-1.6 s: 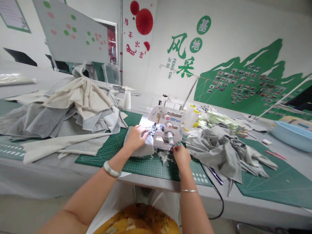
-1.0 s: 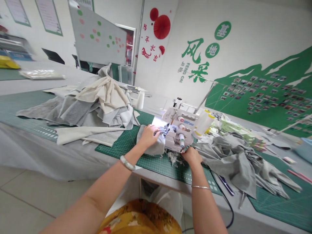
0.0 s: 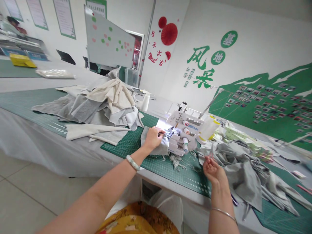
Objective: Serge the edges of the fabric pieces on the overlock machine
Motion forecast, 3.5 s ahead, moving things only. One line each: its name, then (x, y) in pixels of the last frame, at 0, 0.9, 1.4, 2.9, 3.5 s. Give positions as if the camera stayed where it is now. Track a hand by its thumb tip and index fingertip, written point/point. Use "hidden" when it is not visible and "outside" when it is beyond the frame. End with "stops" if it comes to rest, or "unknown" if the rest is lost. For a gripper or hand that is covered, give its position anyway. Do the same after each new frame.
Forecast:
small grey fabric piece: (159, 147) (150, 152) (144, 152) (138, 118) (125, 83)
small metal scissors: (211, 157) (184, 159) (172, 156) (206, 162) (199, 162)
left hand: (163, 134)/(166, 134) (156, 136)/(157, 134) (152, 137)/(151, 140) (136, 107)/(132, 108) (150, 124)/(149, 117)
right hand: (209, 155)/(209, 157) (182, 158)/(176, 157) (170, 157)/(165, 157) (202, 165)/(206, 165) (197, 166)/(197, 162)

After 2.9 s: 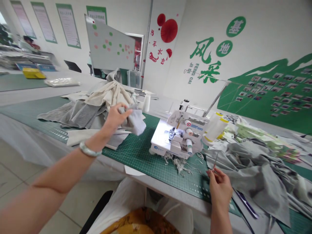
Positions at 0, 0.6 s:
small grey fabric piece: (135, 121) (118, 86)
small metal scissors: (214, 166) (206, 165)
left hand: (132, 110)/(128, 111) (148, 126)/(148, 118)
right hand: (210, 170)/(214, 169) (204, 171)/(204, 166)

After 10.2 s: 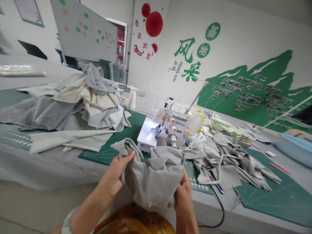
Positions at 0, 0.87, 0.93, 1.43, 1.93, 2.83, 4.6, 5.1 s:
large grey fabric piece: (152, 177) (126, 195) (129, 197) (149, 185) (123, 160) (119, 162) (124, 165) (124, 165)
left hand: (135, 150)/(134, 151) (142, 165)/(144, 167) (141, 167)/(144, 170) (124, 200)/(133, 184) unknown
right hand: (167, 174)/(170, 163) (148, 183)/(147, 182) (155, 186)/(154, 184) (178, 164)/(181, 166) (163, 158)/(166, 147) (153, 150)/(153, 139) (155, 152)/(152, 145) (152, 151)/(152, 144)

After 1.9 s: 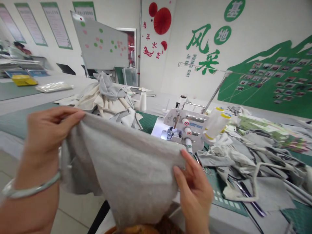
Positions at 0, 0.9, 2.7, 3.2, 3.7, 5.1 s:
large grey fabric piece: (131, 168) (129, 167) (135, 171) (134, 170) (134, 172) (136, 172)
right hand: (175, 167)/(179, 153) (165, 156)/(164, 143) (167, 157)/(164, 149) (164, 156)/(164, 148) (163, 157)/(164, 146) (166, 154)/(164, 152)

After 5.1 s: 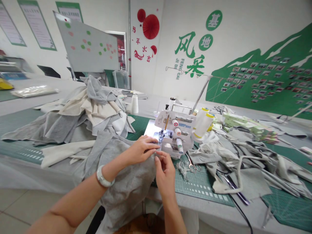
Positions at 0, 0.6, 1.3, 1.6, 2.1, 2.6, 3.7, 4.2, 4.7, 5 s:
large grey fabric piece: (128, 178) (128, 179) (128, 176) (127, 176) (127, 175) (129, 175) (129, 172) (132, 172) stops
left hand: (156, 150)/(161, 149) (156, 150)/(160, 147) (156, 147)/(159, 145) (155, 146)/(159, 141) (154, 147)/(159, 143) (156, 145)/(159, 143) (153, 137)/(157, 132) (154, 143)/(158, 135) (156, 144)/(157, 142) (151, 144)/(157, 139)
right hand: (158, 157)/(156, 154) (156, 158)/(154, 155) (156, 157)/(155, 153) (152, 160)/(151, 152) (148, 161)/(145, 157) (151, 159)/(147, 155) (148, 159)/(144, 155) (158, 159)/(153, 155) (156, 161)/(153, 156) (155, 160)/(152, 156)

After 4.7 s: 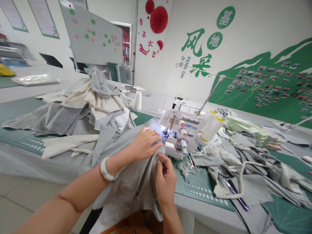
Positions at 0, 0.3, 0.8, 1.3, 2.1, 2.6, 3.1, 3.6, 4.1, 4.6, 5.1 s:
large grey fabric piece: (135, 172) (134, 172) (133, 172) (131, 170) (129, 164) (132, 167) (130, 173) (129, 171) (130, 172) (129, 171) (129, 171)
left hand: (161, 144)/(161, 142) (155, 143)/(161, 139) (158, 140)/(162, 137) (155, 142)/(161, 136) (130, 129)/(136, 128) (158, 138)/(163, 132) (157, 136)/(157, 138) (157, 137)/(159, 132) (159, 142)/(161, 138) (159, 138)/(162, 133) (160, 137)/(161, 138)
right hand: (160, 161)/(157, 156) (159, 160)/(155, 155) (156, 158)/(153, 153) (155, 159)/(155, 155) (155, 158)/(154, 154) (153, 157)/(151, 154) (150, 158)/(149, 154) (151, 158)/(151, 155) (151, 157)/(150, 155) (151, 158)/(153, 146) (147, 159)/(152, 146)

